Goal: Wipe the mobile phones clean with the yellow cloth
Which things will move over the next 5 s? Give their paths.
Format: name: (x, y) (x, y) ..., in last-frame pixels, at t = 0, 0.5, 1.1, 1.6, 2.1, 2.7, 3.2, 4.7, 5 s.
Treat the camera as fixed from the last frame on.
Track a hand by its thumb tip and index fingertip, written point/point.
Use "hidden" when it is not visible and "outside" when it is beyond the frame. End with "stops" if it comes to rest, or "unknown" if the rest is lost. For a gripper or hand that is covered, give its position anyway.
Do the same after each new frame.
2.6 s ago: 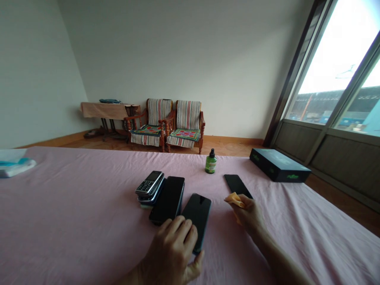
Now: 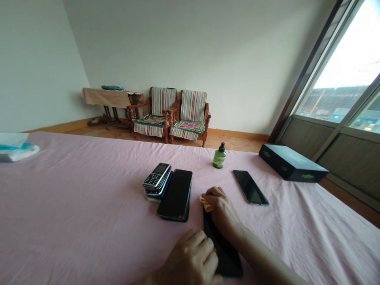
yellow cloth: (206, 204) (205, 204) (216, 202) (234, 260) (223, 203) (243, 275) (213, 223) outside outside
blue-backed smartphone: (220, 237) (220, 237) (219, 232) (218, 231) (220, 231) (219, 230) (219, 236) (219, 227) (220, 230)
left hand: (224, 277)/(213, 261) (223, 278)/(214, 262) (224, 279)/(216, 261) (223, 278)/(219, 262) (223, 280)/(221, 259) (220, 275)/(220, 261) (218, 280)/(218, 269) (211, 281)/(217, 235) outside/(216, 236)
right hand: (209, 203)/(200, 208) (209, 200)/(200, 204) (220, 199)/(211, 203) (234, 254)/(217, 247) (223, 203)/(216, 207) (243, 267)/(225, 259) (218, 221)/(205, 225) (222, 283)/(210, 284) outside

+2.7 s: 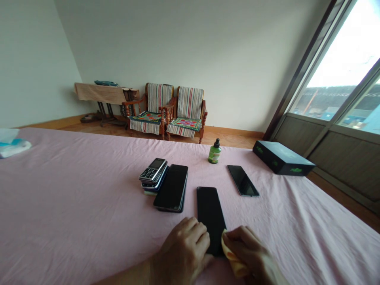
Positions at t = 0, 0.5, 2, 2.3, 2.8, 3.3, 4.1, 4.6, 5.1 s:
yellow cloth: (233, 257) (207, 213) (215, 275) outside outside outside (248, 282) (245, 273) (242, 265)
left hand: (212, 258)/(212, 246) (210, 262)/(209, 252) (203, 264)/(210, 224) (205, 273)/(209, 224) (206, 272)/(209, 224) (207, 271)/(209, 225) (205, 264)/(210, 226) stops
right hand: (232, 251)/(217, 244) (211, 211)/(199, 215) (213, 264)/(202, 266) (223, 283)/(207, 271) (228, 277)/(212, 270) (231, 282)/(215, 270) (252, 273)/(232, 265) (248, 260)/(229, 257) (244, 259)/(228, 251)

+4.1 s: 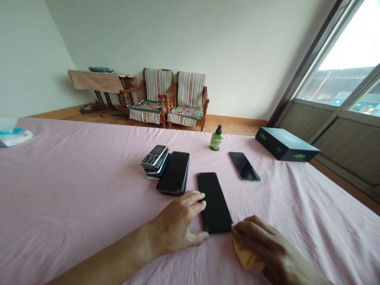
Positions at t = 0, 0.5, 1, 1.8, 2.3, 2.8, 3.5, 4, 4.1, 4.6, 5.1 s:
yellow cloth: (245, 254) (243, 247) (240, 240) (225, 199) (214, 174) (232, 192) (233, 192) (234, 187) (234, 186) (238, 181) (227, 186)
blue-backed smartphone: (214, 201) (213, 201) (212, 201) (212, 201) (212, 201) (212, 200) (207, 192) (200, 185) (200, 185) (213, 202) (217, 207)
left hand: (206, 239)/(210, 207) (209, 241)/(210, 206) (208, 239)/(209, 206) (209, 239)/(210, 206) (211, 242)/(209, 206) (206, 236)/(209, 204) (203, 224)/(209, 190) (198, 207)/(204, 195) (198, 208)/(205, 197) (210, 227)/(217, 221) (212, 246)/(218, 218)
right hand: (249, 246)/(231, 240) (246, 236)/(228, 233) (242, 235)/(227, 229) (230, 201)/(218, 203) (218, 176)/(216, 181) (226, 194)/(229, 201) (226, 187)/(224, 188) (228, 182)/(225, 183) (228, 182)/(225, 183) (231, 175)/(228, 177) (229, 185)/(224, 190)

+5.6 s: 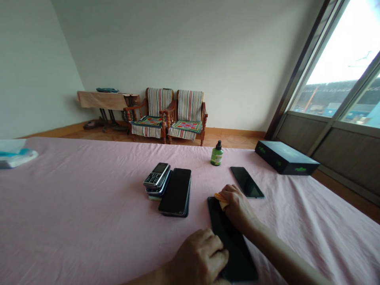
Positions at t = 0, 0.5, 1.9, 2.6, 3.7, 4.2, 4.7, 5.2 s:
yellow cloth: (221, 200) (215, 203) (217, 241) (226, 261) (228, 260) (229, 199) (240, 237) (219, 193)
blue-backed smartphone: (229, 237) (225, 230) hidden (224, 222) (224, 225) (227, 230) (225, 230) (216, 211)
left hand: outside/(229, 255) (234, 277)/(227, 246) unknown
right hand: (226, 200)/(220, 205) (213, 201)/(206, 204) (211, 227)/(212, 238) (218, 253)/(219, 266) (227, 258)/(223, 263) (232, 198)/(223, 199) (240, 235)/(226, 231) (222, 194)/(211, 194)

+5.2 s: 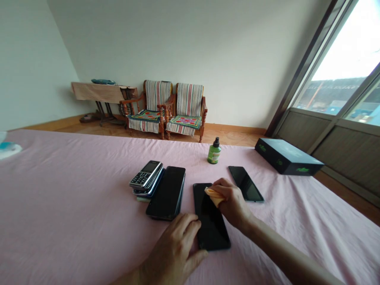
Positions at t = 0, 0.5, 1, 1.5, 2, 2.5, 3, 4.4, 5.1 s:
yellow cloth: (214, 196) (200, 193) (206, 240) (224, 232) (223, 213) (222, 216) (226, 219) (230, 178) (214, 205)
blue-backed smartphone: (210, 215) (210, 217) (208, 210) (209, 214) (209, 214) (209, 214) (209, 214) (202, 210) (203, 212)
left hand: (200, 254)/(206, 225) (198, 249)/(206, 226) (194, 247)/(204, 217) (199, 250)/(207, 220) (197, 251)/(205, 222) (198, 250)/(206, 221) (198, 251)/(206, 220) (194, 237)/(204, 213) (195, 238)/(206, 218)
right hand: (217, 197)/(206, 196) (202, 190)/(194, 194) (202, 235)/(199, 242) (220, 225)/(212, 231) (223, 211)/(215, 216) (220, 218)/(213, 223) (224, 223)/(219, 231) (226, 175)/(220, 177) (220, 204)/(202, 191)

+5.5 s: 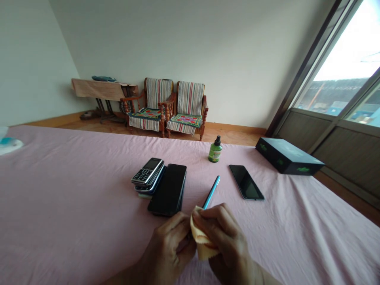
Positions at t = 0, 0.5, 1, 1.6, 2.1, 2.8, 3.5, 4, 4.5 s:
yellow cloth: (202, 237) (221, 194) (226, 192) (233, 187) (219, 195) (232, 192) (212, 214) (231, 194) (201, 227)
blue-backed smartphone: (207, 202) (203, 211) (206, 208) (206, 203) (204, 206) (207, 204) (204, 206) (205, 206) (207, 202)
left hand: (197, 235)/(203, 238) (195, 231)/(202, 233) (195, 231)/(203, 231) (186, 220)/(199, 211) (188, 227)/(200, 219) (184, 221)/(197, 217) (185, 219)/(198, 217) (184, 218)/(197, 216) (186, 219)/(197, 208)
right hand: (209, 233)/(192, 214) (224, 195)/(211, 184) (223, 188)/(223, 197) (234, 187)/(228, 191) (222, 194)/(210, 182) (230, 189)/(227, 194) (220, 210)/(202, 195) (234, 194)/(221, 182) (208, 220)/(191, 206)

